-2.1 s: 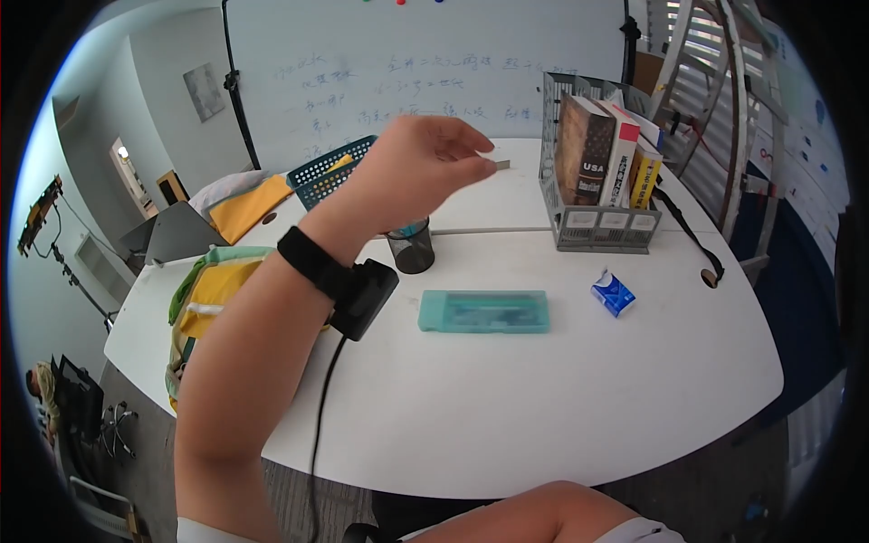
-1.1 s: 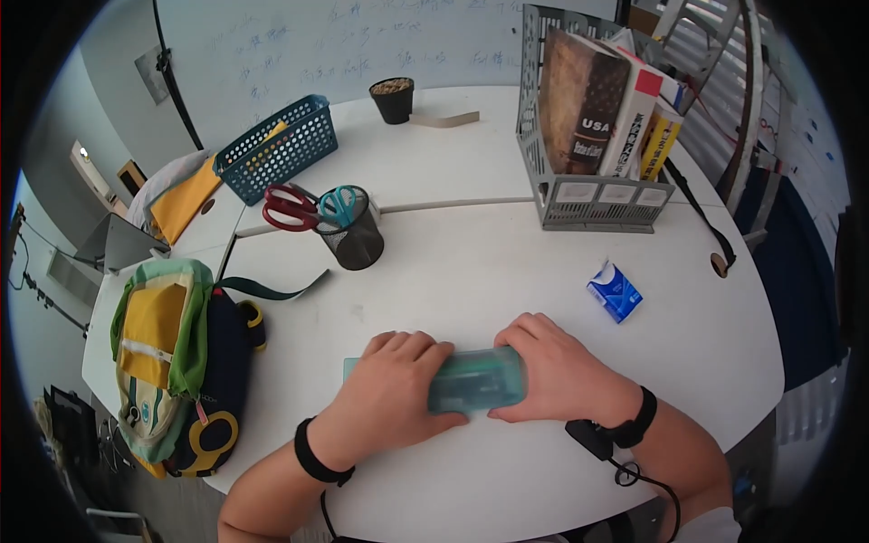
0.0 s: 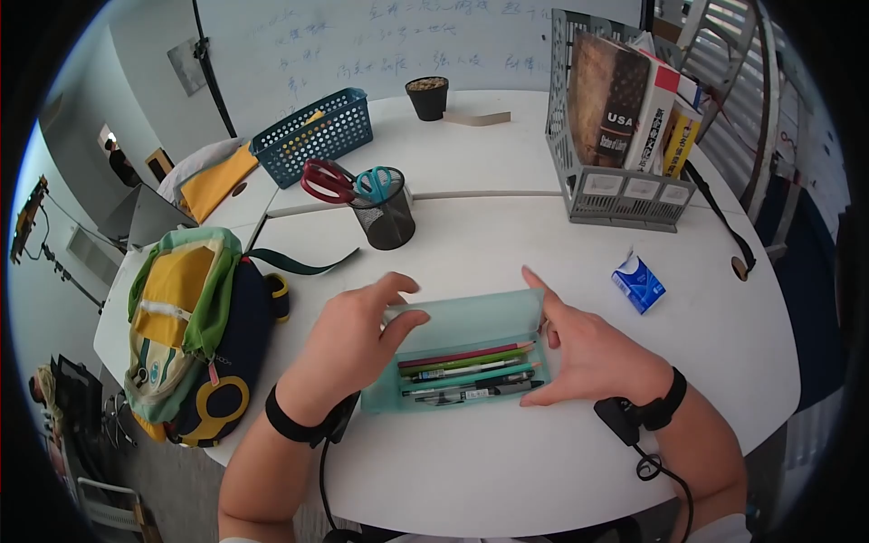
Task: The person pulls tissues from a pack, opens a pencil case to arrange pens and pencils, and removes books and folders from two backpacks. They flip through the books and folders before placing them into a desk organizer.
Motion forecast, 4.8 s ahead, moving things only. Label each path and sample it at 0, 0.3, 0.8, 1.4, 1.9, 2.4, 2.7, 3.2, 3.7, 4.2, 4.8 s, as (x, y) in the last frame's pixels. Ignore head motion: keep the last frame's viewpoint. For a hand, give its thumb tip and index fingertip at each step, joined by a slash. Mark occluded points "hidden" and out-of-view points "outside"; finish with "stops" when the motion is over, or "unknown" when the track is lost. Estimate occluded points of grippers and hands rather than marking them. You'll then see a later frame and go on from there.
translucent teal pencil case: (458, 364) (459, 367) (474, 381) (455, 363) (461, 386) (465, 400) (481, 477) (467, 421) (475, 439) (485, 455) (481, 485)
green pencil: (464, 361) (464, 361) hidden hidden hidden hidden (493, 447) (468, 378) (484, 433) (477, 387) (474, 384)
dark pink pencil: (464, 354) (464, 354) hidden hidden hidden hidden (492, 434) (560, 382) hidden hidden (594, 410)
left hand: (418, 322)/(409, 292) (410, 359)/(408, 320) (419, 431)/(440, 385) (419, 395)/(415, 349) (406, 406)/(402, 381) (391, 402)/(409, 355) (408, 507)/(451, 500) (388, 458)/(396, 439) (403, 472)/(421, 459) (418, 515)/(445, 507) (442, 530)/(493, 511)
right hand: (528, 402)/(526, 286) (535, 406)/(527, 279) (546, 406)/(524, 342) (537, 357)/(534, 343) (549, 324)/(518, 335) (533, 371)/(507, 338) (531, 385)/(505, 336) (527, 402)/(502, 332) (530, 415)/(531, 379) (533, 399)/(537, 390) (537, 385)/(539, 370)

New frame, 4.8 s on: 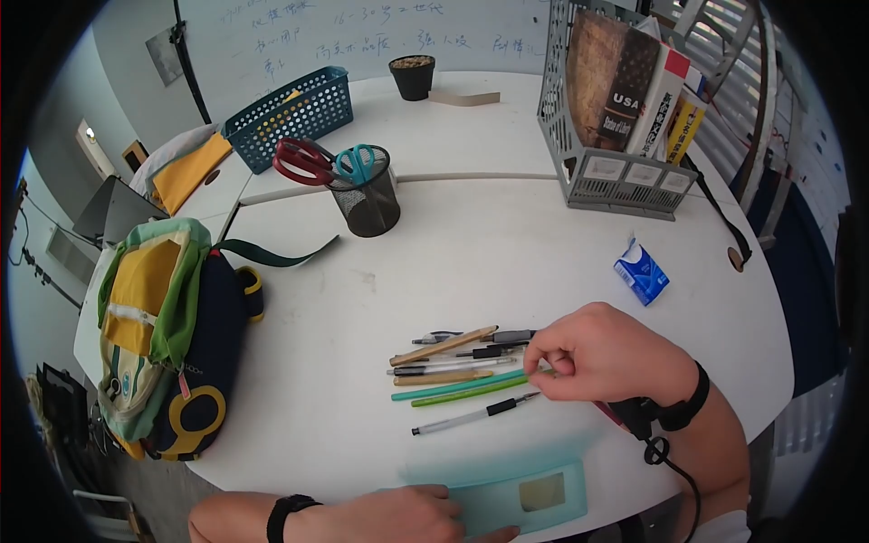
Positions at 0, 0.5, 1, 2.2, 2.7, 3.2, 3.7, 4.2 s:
translucent teal pencil case: (489, 498) (494, 484) (496, 469) (487, 450) (481, 429) (482, 452) (473, 474) (471, 473)
green pencil: (478, 391) (469, 407) stops
dark pink pencil: (608, 413) (579, 369) (499, 372) (515, 362) stops
uncapped clear pen with black grip: (475, 414) (475, 414) (475, 414) (426, 376) (489, 474) (478, 502) stops
left hand: outside/(503, 524) (460, 539)/(468, 524) (463, 533)/(467, 514) (392, 414)/(378, 405) (448, 494)/(438, 489) (413, 490)/(440, 487) (416, 398)/(422, 378) (398, 355)/(407, 337)
right hand: (546, 388)/(547, 370) (599, 382)/(603, 371) (531, 364)/(542, 346) (549, 400)/(556, 382) (535, 394)/(533, 380) (551, 424)/(548, 403) (550, 462)/(568, 431) (549, 457)/(558, 425)

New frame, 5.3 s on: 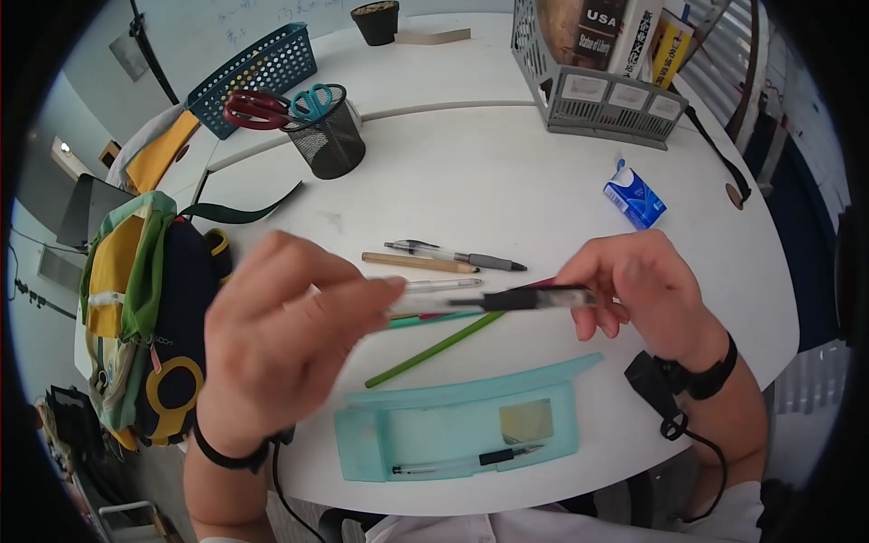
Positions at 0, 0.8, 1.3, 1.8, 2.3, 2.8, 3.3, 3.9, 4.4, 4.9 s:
translucent teal pencil case: (459, 425) (459, 425) (459, 425) (459, 425) (459, 425) (459, 425) (465, 430) (458, 432) (469, 399) (471, 403)
green pencil: (434, 350) (434, 350) (434, 350) (434, 350) (434, 350) (434, 350) (434, 350) (424, 355) (502, 422) (484, 400)
capped clear pen with black grip: (482, 301) (495, 336) (434, 295) (468, 324) (511, 378) (462, 436) (489, 450) (495, 441) stops
left hand: (367, 315)/(381, 286) (395, 364)/(379, 342) (351, 319)/(346, 292) (374, 344)/(377, 314) (404, 404)/(409, 376) (401, 460)/(406, 445) (405, 471)/(393, 459) (377, 373)/(368, 362) (418, 448)/(424, 437) (412, 439)/(443, 426)
right hand: (581, 283)/(560, 295) (584, 325)/(584, 301) (611, 253)/(578, 244) (575, 317)/(546, 292) (620, 363)/(600, 340) (557, 380)/(548, 337) (564, 404)/(537, 378) (550, 407)/(521, 385) (539, 362)/(540, 348) (539, 368)/(543, 354)

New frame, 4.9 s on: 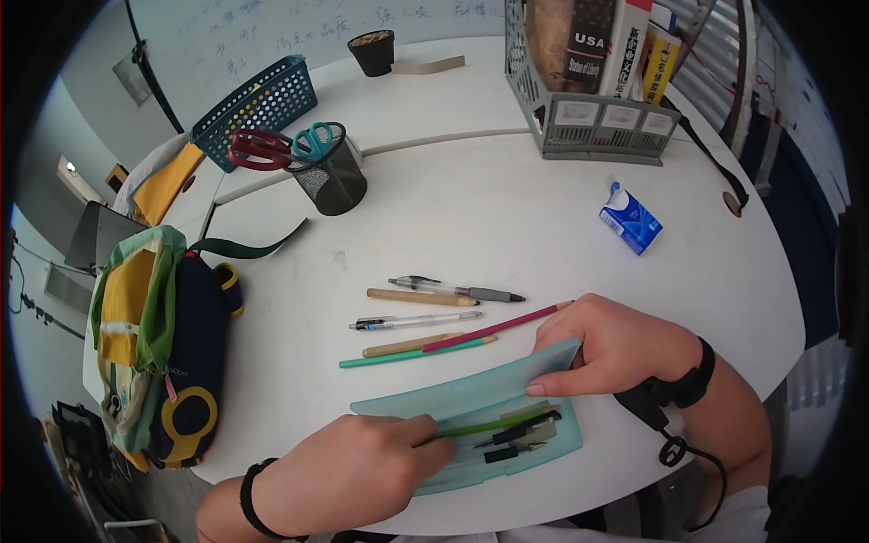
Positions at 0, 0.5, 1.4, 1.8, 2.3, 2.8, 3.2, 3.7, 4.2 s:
translucent teal pencil case: (475, 428) (473, 434) (468, 448) (469, 447) (470, 351) (469, 351) (455, 376) (462, 394) (461, 385)
green pencil: (486, 425) (492, 448) (473, 385) stops
dark pink pencil: (497, 329) (497, 329) (506, 327) (474, 318) (510, 369) (478, 344) (441, 358) stops
teal pencil: (418, 353) (418, 353) (418, 353) (418, 353) (407, 345) (398, 339) (391, 334) (388, 327) hidden
left hand: (418, 463)/(448, 450) (424, 478)/(447, 467) (445, 370)/(455, 335) (416, 347)/(419, 330) (404, 384)/(408, 368) (391, 370)/(416, 367) (340, 336)/(343, 321) (339, 324)/(350, 311) (345, 364)/(344, 353)
right hand: (537, 394)/(542, 380) (543, 398)/(539, 388) (548, 410)/(523, 396) (552, 403)/(537, 396) (539, 322)/(536, 322) (538, 332)/(529, 320) (547, 348)/(525, 329) (544, 349)/(539, 340) (532, 333)/(541, 333)

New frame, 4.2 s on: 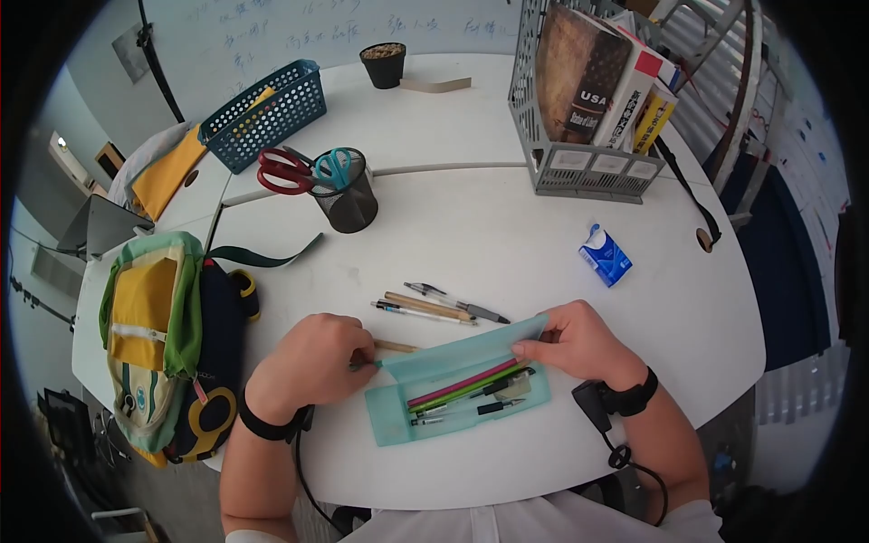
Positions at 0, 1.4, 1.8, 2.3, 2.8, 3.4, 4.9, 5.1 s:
translucent teal pencil case: (459, 388) (461, 369) (453, 398) (459, 389) (467, 380) (465, 378) (457, 392) (455, 392)
short wooden pencil: (386, 345) (386, 345) (390, 316) (368, 330) (466, 380) (464, 379) stops
retractable pen with grey grip: (458, 303) (458, 303) (458, 303) (458, 303) (458, 303) (458, 303) (431, 289) (413, 306)
left hand: (364, 369)/(362, 360) (429, 410)/(442, 397) (357, 324)/(360, 308) (347, 358)/(343, 346) (423, 401)/(435, 393) (431, 408)/(461, 393) (387, 302)/(382, 286) (373, 323)/(370, 304)
right hand: (515, 349)/(522, 348) (523, 329)/(521, 341) (535, 373)/(521, 359) (527, 358)/(526, 353) (526, 350)/(521, 346) (526, 350)/(523, 348) (538, 415)/(529, 404) (536, 415)/(527, 404)

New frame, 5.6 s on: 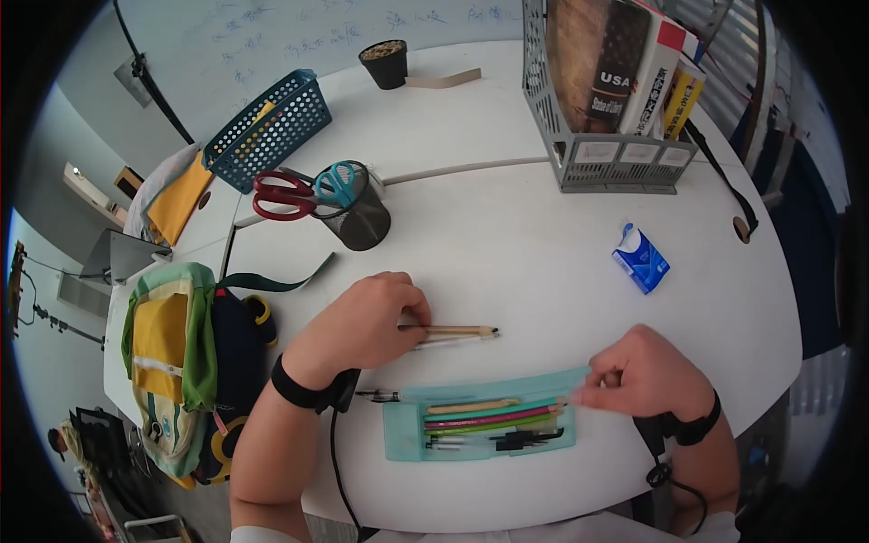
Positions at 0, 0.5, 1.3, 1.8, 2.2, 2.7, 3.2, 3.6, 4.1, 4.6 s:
translucent teal pencil case: (481, 419) (486, 407) (487, 403) (487, 405) (487, 405) (484, 408) stops
wooden pencil with dark tip: (451, 330) (477, 418) (489, 400) (491, 399) (486, 401) stops
retractable pen with grey grip: (414, 396) (414, 396) (414, 396) (414, 396) (414, 396) (408, 396) (404, 397) (378, 386) (459, 438) (375, 384)
left hand: (417, 331)/(417, 316) (416, 431)/(424, 425) (453, 431)/(476, 413) (460, 446)/(481, 424) (441, 442)/(459, 433) (391, 409)/(404, 392) (371, 402)/(374, 386) (339, 414)/(331, 396) (399, 448)/(383, 441) (313, 402)/(278, 387)
right hand: (578, 405)/(597, 398) (555, 380)/(589, 386) (554, 377)/(594, 383) (555, 380)/(596, 382) (556, 379)/(594, 382) (556, 381)/(594, 381) (557, 377)/(593, 379) stops

